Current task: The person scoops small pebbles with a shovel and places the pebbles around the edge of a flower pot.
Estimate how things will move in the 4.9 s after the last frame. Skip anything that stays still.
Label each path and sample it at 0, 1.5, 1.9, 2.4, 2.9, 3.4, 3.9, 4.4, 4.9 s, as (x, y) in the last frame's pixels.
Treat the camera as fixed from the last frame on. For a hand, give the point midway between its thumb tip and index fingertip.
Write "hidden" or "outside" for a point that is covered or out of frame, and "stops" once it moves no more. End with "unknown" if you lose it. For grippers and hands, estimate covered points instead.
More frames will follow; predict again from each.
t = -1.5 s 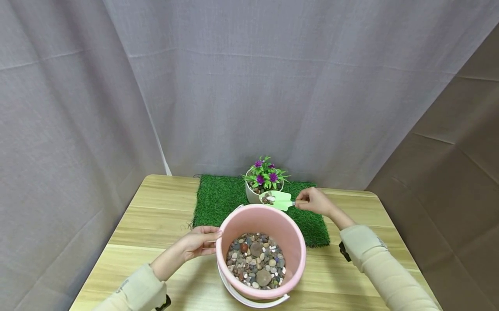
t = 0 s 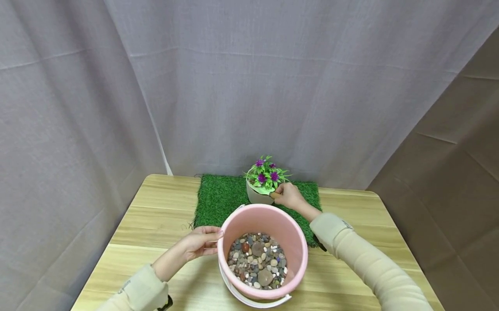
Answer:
green garden trowel with wooden handle: (266, 191) (262, 213) (262, 235) (261, 255) (252, 260) (254, 250) (261, 239) (267, 226) (281, 204)
scoop of small pebbles: hidden hidden hidden hidden (237, 260) (234, 254) (240, 239) (246, 224) (262, 199)
right hand: (284, 197) (287, 214) (289, 232) (287, 249) (277, 254) (281, 245) (291, 236) (297, 227) (308, 208)

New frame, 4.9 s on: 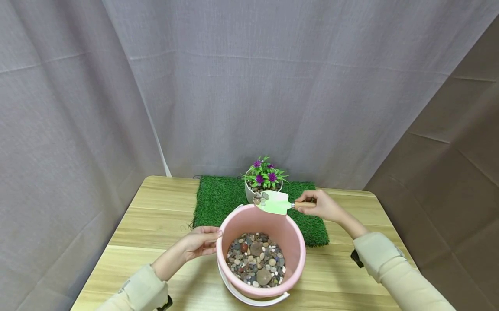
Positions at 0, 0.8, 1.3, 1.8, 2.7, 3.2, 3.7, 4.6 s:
green garden trowel with wooden handle: (279, 204) (280, 199) (274, 199) (268, 193) (262, 186) (265, 189) (271, 196) (295, 216)
scoop of small pebbles: (260, 199) (263, 195) (258, 194) (255, 189) hidden hidden hidden hidden
left hand: (233, 233) (233, 233) (233, 233) (233, 233) (233, 233) (233, 233) (233, 233) (223, 232)
right hand: (305, 207) (302, 204) (295, 203) (288, 197) (281, 189) (283, 192) (291, 198) (314, 222)

